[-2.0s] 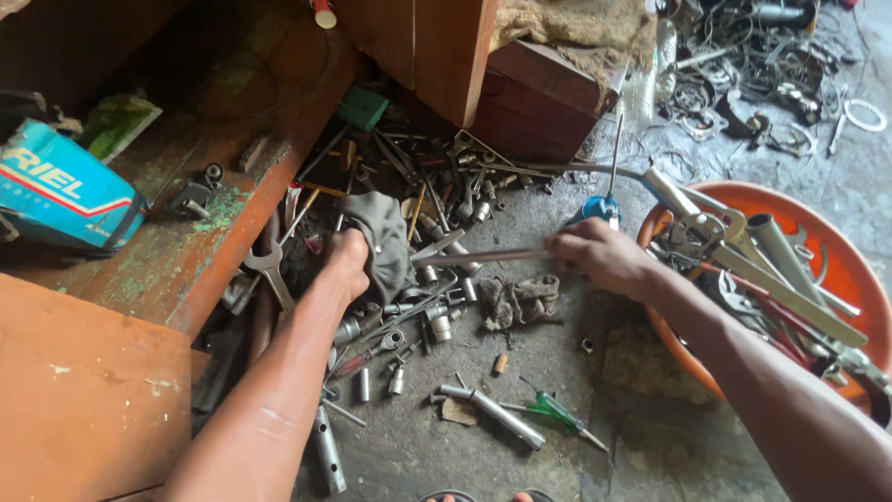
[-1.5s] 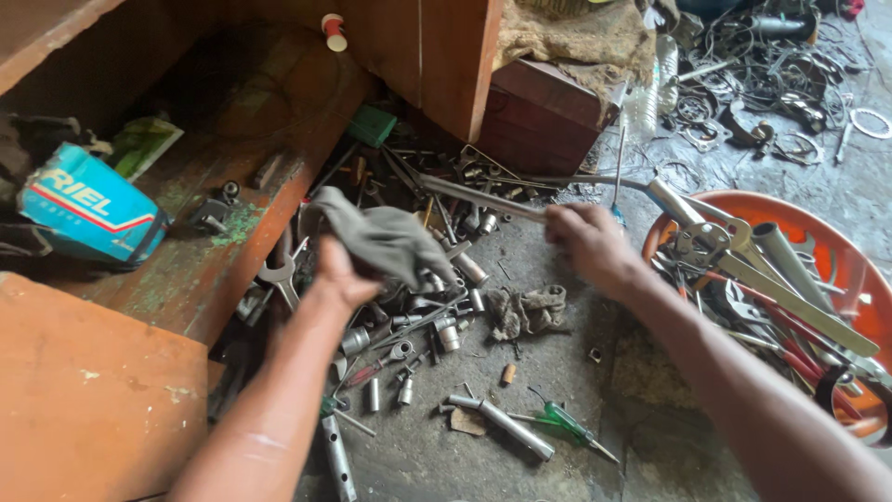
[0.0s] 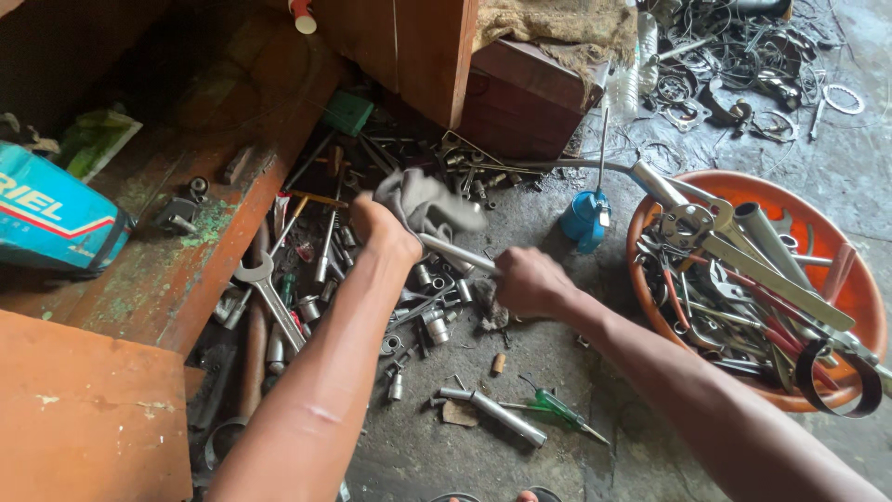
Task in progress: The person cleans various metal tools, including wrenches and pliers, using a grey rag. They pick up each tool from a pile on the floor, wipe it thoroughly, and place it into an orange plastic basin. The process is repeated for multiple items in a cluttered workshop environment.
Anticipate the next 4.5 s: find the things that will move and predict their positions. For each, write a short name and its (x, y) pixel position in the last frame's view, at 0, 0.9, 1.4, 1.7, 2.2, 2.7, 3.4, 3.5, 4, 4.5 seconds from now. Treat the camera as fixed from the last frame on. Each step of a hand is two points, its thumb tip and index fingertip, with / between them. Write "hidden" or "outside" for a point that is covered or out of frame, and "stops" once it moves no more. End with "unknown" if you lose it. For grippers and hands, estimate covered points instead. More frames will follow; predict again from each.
grey rag: (422, 204) (408, 198) (407, 199) (376, 204) (463, 234) (461, 250) (465, 307) (471, 319) (468, 308) (454, 253)
long steel socket extension bar: (457, 252) (455, 245) (451, 243) (465, 247) (420, 241) (450, 244) (419, 258) (415, 260) (408, 252) (403, 241)
left hand: (374, 193)/(400, 188) (375, 183)/(398, 173) (367, 185)/(386, 183) (321, 187)/(353, 182) (426, 198)/(452, 218) (444, 208)/(441, 231) (343, 210)/(369, 221) (337, 220)/(361, 229) (384, 196)/(370, 207) (358, 206)/(359, 216)
right hand: (506, 289)/(504, 291) (511, 279)/(506, 284) (507, 271)/(503, 275) (513, 301)/(522, 296) (451, 279)/(461, 263) (451, 249)/(443, 240) (437, 295)/(436, 269) (459, 305)/(435, 277) (435, 260)/(436, 257) (470, 264)/(467, 245)

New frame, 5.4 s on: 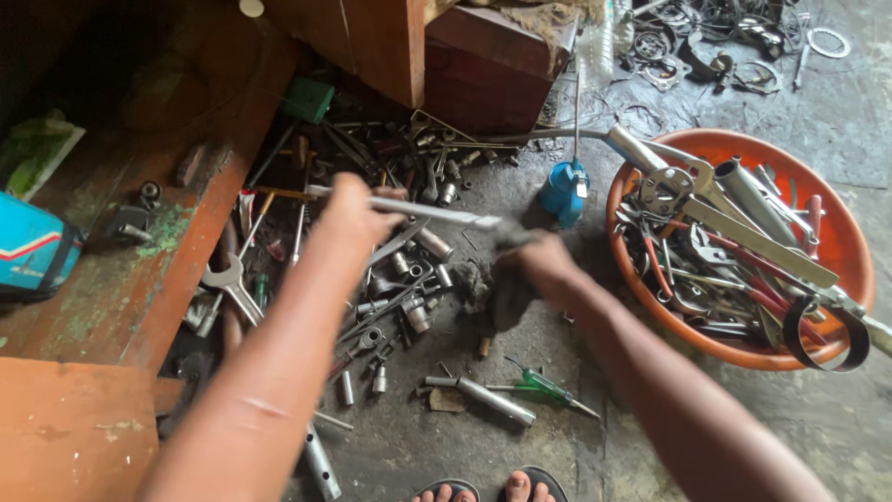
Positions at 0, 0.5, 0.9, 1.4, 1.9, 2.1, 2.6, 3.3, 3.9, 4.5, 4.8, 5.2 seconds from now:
grey rag: (510, 279) (480, 286) (454, 218) (336, 273) (324, 307) (321, 312) (271, 251) (360, 219) (364, 224) (361, 215) (359, 210) (388, 259)
long steel socket extension bar: (414, 209) (775, 318) hidden hidden hidden hidden hidden hidden hidden hidden hidden hidden
steel ratchet wrench: (392, 245) (392, 245) (392, 245) (392, 245) (392, 245) (373, 264) (368, 247) (343, 218) (338, 210) (328, 226) (333, 233) (366, 216)
left hand: (350, 180)/(371, 194) (556, 144)/(554, 164) (449, 204)/(456, 205) (355, 257)/(360, 269) (326, 303)/(317, 291) (306, 279)/(332, 306) (251, 227)/(270, 228) (342, 193)/(348, 207) (325, 183)/(359, 196) (326, 192)/(352, 194) (347, 202)/(371, 211) (371, 197)/(387, 214)
right hand: (501, 260)/(501, 251) (458, 227)/(466, 242) (454, 155)/(446, 189) (414, 186)/(414, 177) (391, 207)/(379, 214) (412, 256)/(400, 256) (432, 228)/(438, 233) (376, 226)/(376, 213) (396, 236)/(387, 222) (390, 242)/(385, 231) (390, 261)/(393, 239) (452, 225)/(416, 207)

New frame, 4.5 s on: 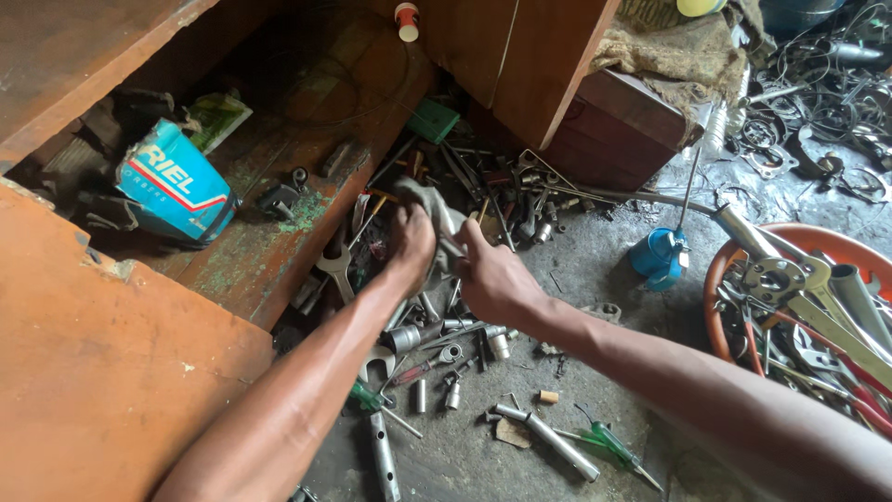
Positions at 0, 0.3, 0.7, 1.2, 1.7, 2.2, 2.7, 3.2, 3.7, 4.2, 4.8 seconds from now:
grey rag: (435, 230) (434, 225) (455, 279) (446, 225) (448, 238) (462, 276) (442, 274) (438, 295) (431, 310) (438, 243) (479, 293)
steel ratchet wrench: (461, 245) (459, 252) (497, 244) (481, 253) (479, 267) (493, 265) (479, 263) (477, 271) (482, 269) (492, 248) (497, 239)
left hand: (410, 202)/(432, 208) (426, 215)/(444, 229) (452, 216)/(467, 236) (444, 236)/(418, 202) (434, 227)/(438, 225) (449, 222)/(463, 243) (475, 229)/(484, 262) (447, 265)/(441, 276) (438, 265)/(442, 271) (450, 244)/(446, 240) (459, 266)/(483, 253)
right hand: (465, 264)/(461, 252) (460, 281)/(466, 261) (522, 260)/(493, 236) (483, 265)/(487, 252) (477, 281)/(479, 267) (497, 277)/(493, 268) (511, 270)/(491, 269) (500, 270)/(463, 264) (504, 266)/(489, 262) (516, 263)/(494, 254) (518, 237)/(513, 238)

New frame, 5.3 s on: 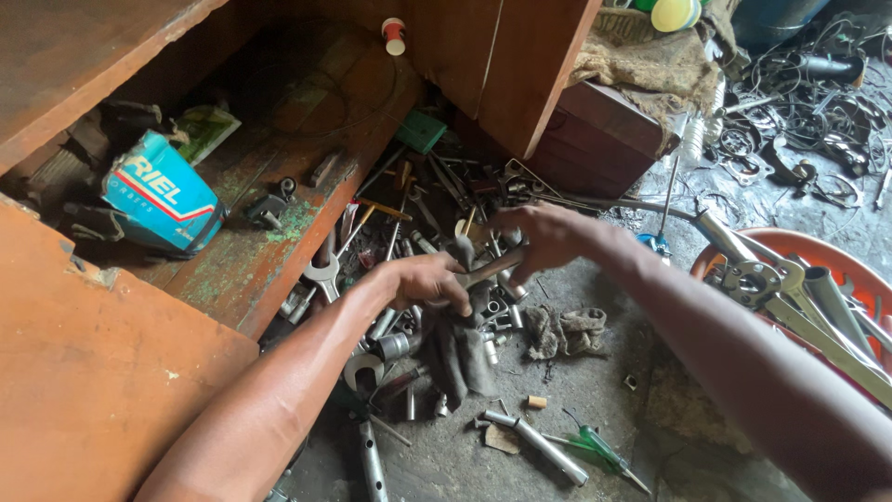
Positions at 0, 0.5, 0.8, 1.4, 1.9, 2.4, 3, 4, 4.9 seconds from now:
grey rag: (460, 328) (488, 252) (469, 244) (491, 259) (487, 249) (484, 273) (568, 252) (511, 286) (318, 249)
steel ratchet wrench: (485, 271) (504, 278) (478, 251) (506, 236) (487, 240) (471, 255) (455, 233) hidden hidden
left hand: (469, 311)/(472, 299) (458, 296)/(476, 255) (437, 271)/(455, 238) (470, 283)/(478, 271) (456, 272)/(470, 223) (435, 267)/(441, 262) (410, 251)/(417, 244) (674, 211)/(662, 223) (330, 179)/(365, 193)
right hand: (508, 283)/(477, 237) (497, 245)/(496, 246) (483, 247)/(487, 253) (470, 230)/(487, 234) (489, 246)/(495, 252) (487, 265)/(495, 270) (609, 221)/(594, 203) (500, 266)/(508, 260) (531, 239)/(536, 234)

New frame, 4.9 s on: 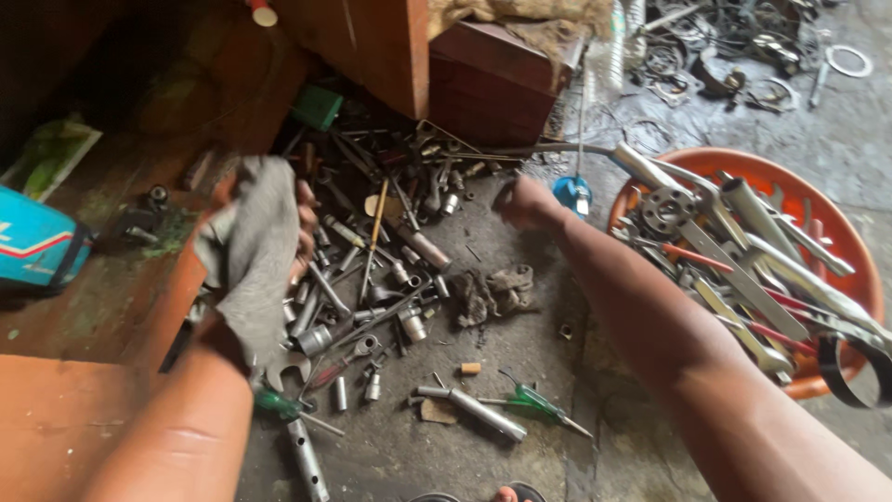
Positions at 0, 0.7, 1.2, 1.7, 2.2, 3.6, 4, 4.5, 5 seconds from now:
grey rag: (255, 254) (338, 281) (324, 244) (423, 212) (459, 209) (493, 193) (501, 203) (513, 218) (447, 152)
small steel socket: hidden (470, 226) (461, 178) (438, 182) (492, 208) (549, 201) (547, 204) (535, 186) (781, 172)
left hand: (252, 178)/(295, 187) (317, 254)/(330, 257) (292, 214)/(326, 209) (416, 181)/(444, 183) (449, 163)/(443, 175) (475, 232)/(483, 238) (469, 226)/(475, 237) (503, 190)/(521, 186) (438, 109)/(456, 115)
right hand: (491, 205)/(496, 199) (466, 233)/(474, 231) (463, 193)/(458, 166) (447, 201)/(430, 161) (501, 224)/(503, 201) (542, 216)/(535, 190) (549, 174)/(539, 204) (529, 201)/(525, 175) (759, 173)/(764, 156)

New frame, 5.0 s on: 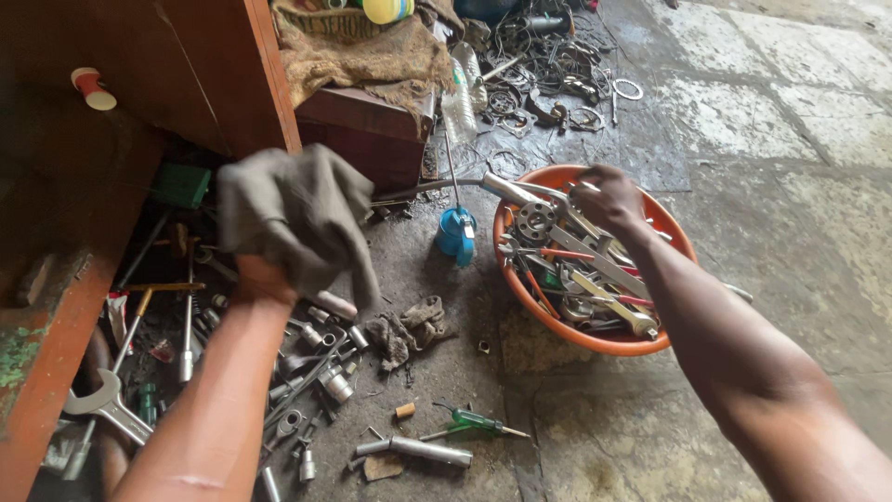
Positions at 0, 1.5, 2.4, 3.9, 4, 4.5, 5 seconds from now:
grey rag: (300, 220) (207, 363) (308, 267) (292, 274) (292, 274) (277, 301) (285, 283)
dark metal spanner: hidden (329, 284) (330, 253) (314, 293) (313, 293) (303, 295) (295, 280)
left hand: (279, 181)/(301, 183) (226, 379)/(235, 365) (340, 261)/(338, 268) (298, 255)/(320, 258) (294, 254)/(318, 259) (263, 263)/(292, 273) (286, 244)/(323, 264)
right hand: (573, 191)/(573, 178) (338, 289)/(323, 278) (340, 266)/(320, 256) (351, 302)/(326, 303) (353, 307)/(327, 306) (340, 293)/(330, 293) (306, 292)/(289, 273)

